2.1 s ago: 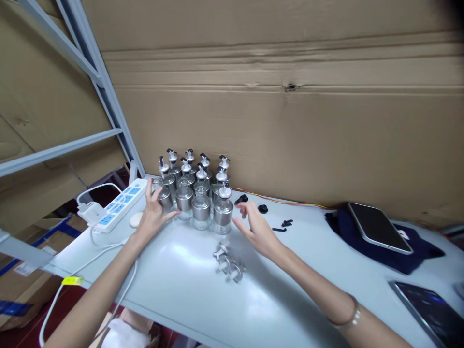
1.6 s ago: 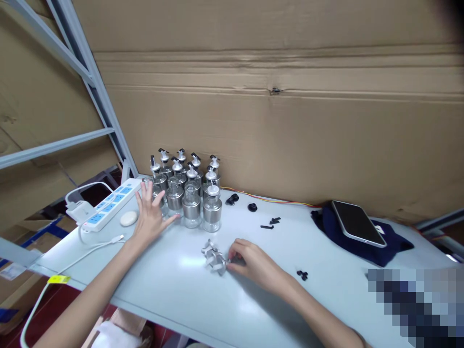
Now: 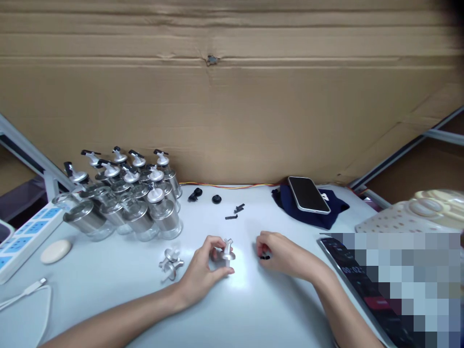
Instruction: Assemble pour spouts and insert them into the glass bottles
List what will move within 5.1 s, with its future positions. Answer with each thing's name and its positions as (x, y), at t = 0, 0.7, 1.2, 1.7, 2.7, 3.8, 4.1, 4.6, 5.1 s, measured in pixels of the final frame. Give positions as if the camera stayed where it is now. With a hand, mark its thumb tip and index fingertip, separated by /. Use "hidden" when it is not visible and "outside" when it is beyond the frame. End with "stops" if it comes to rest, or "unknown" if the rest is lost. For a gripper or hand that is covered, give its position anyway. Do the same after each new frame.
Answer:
silver pour spout: (227, 253) (227, 251) (228, 253) (234, 266) (233, 275) (236, 238) (234, 242) (233, 247) (232, 248)
black spout stopper: (216, 199) (216, 199) (216, 199) (216, 199) (219, 199) (223, 237) (225, 241) (225, 246) (224, 247)
small black spout cap: (262, 256) (236, 231) (228, 240) (243, 254) hidden hidden hidden hidden hidden
left hand: (231, 270)/(224, 251) (232, 267)/(225, 256) (232, 269)/(228, 259) (236, 286)/(236, 271) (221, 202)/(223, 197) (222, 242)/(223, 235) (224, 246)/(226, 241) (226, 249)/(230, 246) (226, 250)/(229, 245)
right hand: (270, 260)/(263, 261) (242, 231)/(243, 231) (233, 244)/(241, 246) (242, 256)/(238, 251) (237, 296)/(240, 269) (237, 239)/(238, 241) (236, 245)/(238, 250) (233, 247)/(237, 253) (233, 248)/(239, 255)

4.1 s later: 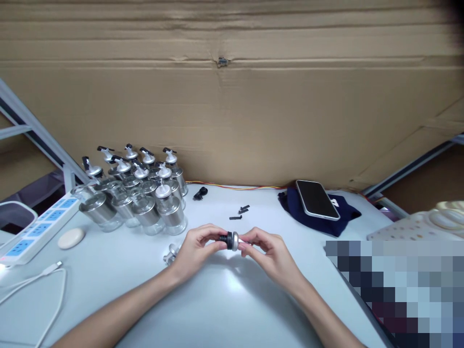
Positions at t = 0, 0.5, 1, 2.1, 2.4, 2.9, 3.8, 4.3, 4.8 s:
silver pour spout: (237, 241) (236, 245) (235, 246) (232, 238) (232, 240) (230, 240) (223, 240) (224, 239) (229, 248)
black spout stopper: (228, 240) (228, 244) (227, 245) (229, 241) (230, 244) (230, 246) (219, 247) (216, 244) (224, 253)
black spout lever: (235, 217) (235, 217) (235, 217) (235, 217) (235, 217) (235, 217) (235, 217) (233, 241) (238, 240)
small black spout cap: hidden hidden hidden hidden hidden hidden (223, 227) (229, 228) (234, 235)
left hand: (227, 245)/(230, 239) (229, 247)/(233, 244) (229, 249)/(232, 244) (230, 245)/(227, 239) (232, 250)/(225, 244) (233, 253)/(223, 247) (229, 252)/(220, 232) (226, 248)/(229, 237) (233, 262)/(229, 226)
right hand: (239, 244)/(241, 249) (236, 246)/(240, 252) (236, 246)/(242, 254) (234, 246)/(228, 235) (235, 252)/(228, 241) (239, 254)/(230, 245) (244, 218)/(239, 217) (238, 235)/(237, 237) (235, 234)/(234, 235)

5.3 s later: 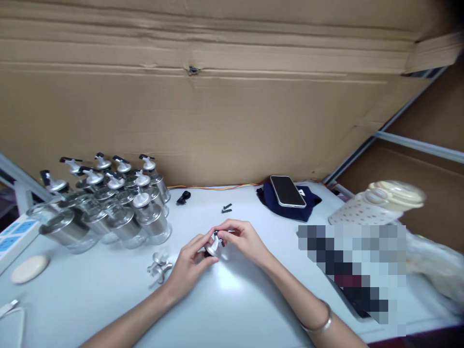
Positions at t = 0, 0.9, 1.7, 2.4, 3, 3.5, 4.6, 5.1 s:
silver pour spout: (212, 246) (206, 239) (202, 236) (210, 234) (206, 218) (243, 217) (223, 265) (223, 265)
black spout stopper: (208, 252) (202, 248) (201, 243) (210, 242) (202, 226) (236, 222) hidden hidden
black spout lever: (220, 239) (210, 231) (205, 229) (213, 226) (211, 210) (256, 206) (229, 253) (228, 254)
small black spout cap: (215, 232) (206, 227) (202, 226) (210, 220) (211, 204) (252, 199) (221, 251) (219, 251)
glass bottle with steel sleeve: (125, 225) (125, 225) (125, 225) (125, 225) (125, 225) (130, 258) (220, 279) (220, 280)
left hand: (218, 257)/(217, 231) (212, 248)/(205, 227) (207, 243)/(202, 225) (211, 247)/(211, 233) (119, 208)/(93, 189) (124, 242)/(78, 239) (229, 282)/(223, 262) (229, 285)/(225, 260)
right hand: (217, 234)/(213, 234) (209, 252)/(205, 232) (206, 254)/(206, 237) (214, 235)/(212, 233) (207, 218)/(205, 216) (249, 216)/(238, 211) (229, 256)/(221, 261) (228, 258)/(219, 262)

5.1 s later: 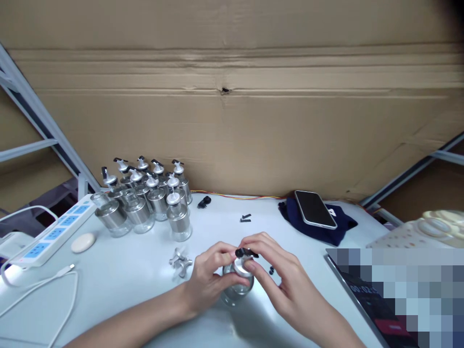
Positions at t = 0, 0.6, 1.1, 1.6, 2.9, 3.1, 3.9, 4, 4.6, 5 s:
silver pour spout: (243, 266) (129, 194) (146, 198) stops
silver pour spout: hidden (182, 274) (184, 267) (216, 265) (236, 264) (232, 255) (235, 260) (235, 261) (241, 258) (244, 243)
black spout lever: (250, 253) (125, 179) hidden hidden hidden hidden hidden hidden hidden hidden
small black spout cap: (239, 252) (115, 181) hidden hidden hidden hidden hidden hidden hidden hidden
small black spout cap: (271, 271) (271, 271) (271, 271) hidden (268, 253) (254, 247) (244, 254) (244, 253) hidden hidden
glass bottle with steel sleeve: (236, 283) (142, 233) (154, 221) stops
left hand: (247, 286)/(245, 261) (137, 206)/(117, 203) (150, 205)/(138, 205) (183, 234)/(182, 227) (241, 276)/(242, 262) (235, 265)/(235, 253) (228, 262)/(239, 266) (228, 262)/(239, 265) (231, 257)/(238, 258) (214, 218)/(220, 209)
right hand: (248, 260)/(239, 262) (245, 237)/(238, 234) (195, 268)/(190, 263) (223, 260)/(220, 260) (272, 255)/(268, 256) (258, 248)/(256, 249) (244, 255)/(237, 254) (245, 253)/(237, 253) (241, 252)/(243, 249) (246, 240)/(242, 235)

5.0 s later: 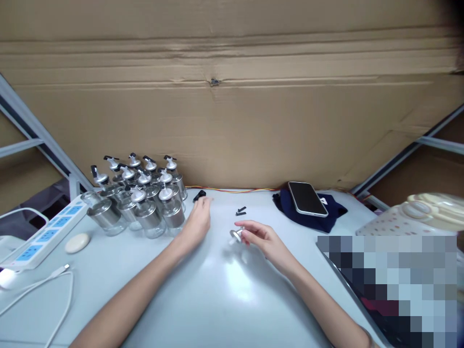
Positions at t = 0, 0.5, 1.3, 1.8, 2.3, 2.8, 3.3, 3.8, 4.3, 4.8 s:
silver pour spout: (236, 235) (244, 225) (237, 238) (238, 238) (235, 242) (236, 243) (232, 243) (226, 242) (219, 238) (222, 246)
black spout stopper: (196, 198) (212, 205) (221, 239) (227, 236) (226, 242) (229, 244) (227, 245) (223, 251) (216, 246) (216, 252)
black spout lever: (241, 214) (241, 214) (241, 214) (241, 214) (241, 214) (241, 214) (241, 214) (241, 214) (239, 225) (236, 241)
small black spout cap: hidden hidden (249, 238) (251, 240) (248, 243) (240, 238) (233, 233) (227, 229) (221, 228) (226, 234)
left hand: (208, 212)/(214, 204) (213, 210)/(212, 203) (226, 248)/(224, 230) (225, 247)/(224, 233) (230, 245)/(223, 241) (226, 240)/(222, 249) (228, 241)/(229, 240) (228, 246)/(221, 237) (228, 247)/(224, 240) (231, 260)/(219, 233)
right hand: (239, 232)/(236, 228) (249, 225)/(249, 226) (239, 241)/(238, 240) (240, 240)/(241, 241) (237, 244)/(235, 244) (235, 242)/(233, 244) (232, 240)/(226, 239) (244, 220)/(235, 217) (237, 214)/(235, 219) (230, 230)/(228, 235)

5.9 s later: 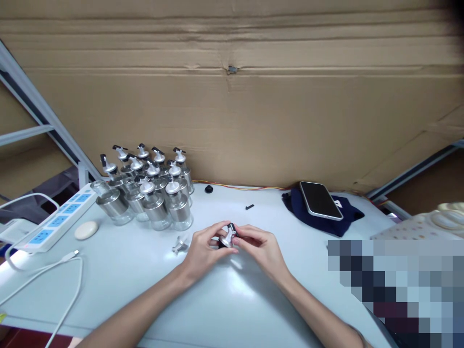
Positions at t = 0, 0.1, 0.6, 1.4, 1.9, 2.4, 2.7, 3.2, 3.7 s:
silver pour spout: (227, 239) (226, 238) (243, 233) (251, 240) (244, 251) (242, 259) (241, 261) (103, 202) (118, 193)
black spout stopper: (222, 245) (221, 244) (239, 240) (241, 248) hidden hidden hidden hidden hidden
black spout lever: (234, 231) (233, 231) (250, 223) (271, 225) (256, 241) (183, 219) (144, 207) (87, 190) (107, 189)
small black spout cap: (230, 225) (229, 225) (247, 220) (264, 219) (245, 231) (239, 244) (238, 246) (82, 193) hidden
glass bottle with steel sleeve: (138, 203) (138, 203) (138, 203) (203, 271) (233, 272) (233, 277) (233, 277) (127, 230) (133, 218)
left hand: (237, 249)/(230, 224) (236, 248)/(230, 223) (156, 203)/(142, 188) (200, 247)/(198, 222) (242, 266)/(237, 233) (243, 267)/(245, 257) (241, 269)/(242, 261) (114, 211)/(89, 209) (125, 201)/(109, 197)
right hand: (233, 240)/(229, 234) (232, 240)/(228, 236) (246, 225)/(246, 221) (265, 227)/(271, 212) (248, 240)/(248, 235) (247, 251)/(242, 248) (243, 255)/(239, 245) (222, 237)/(215, 237) (188, 241)/(183, 242)

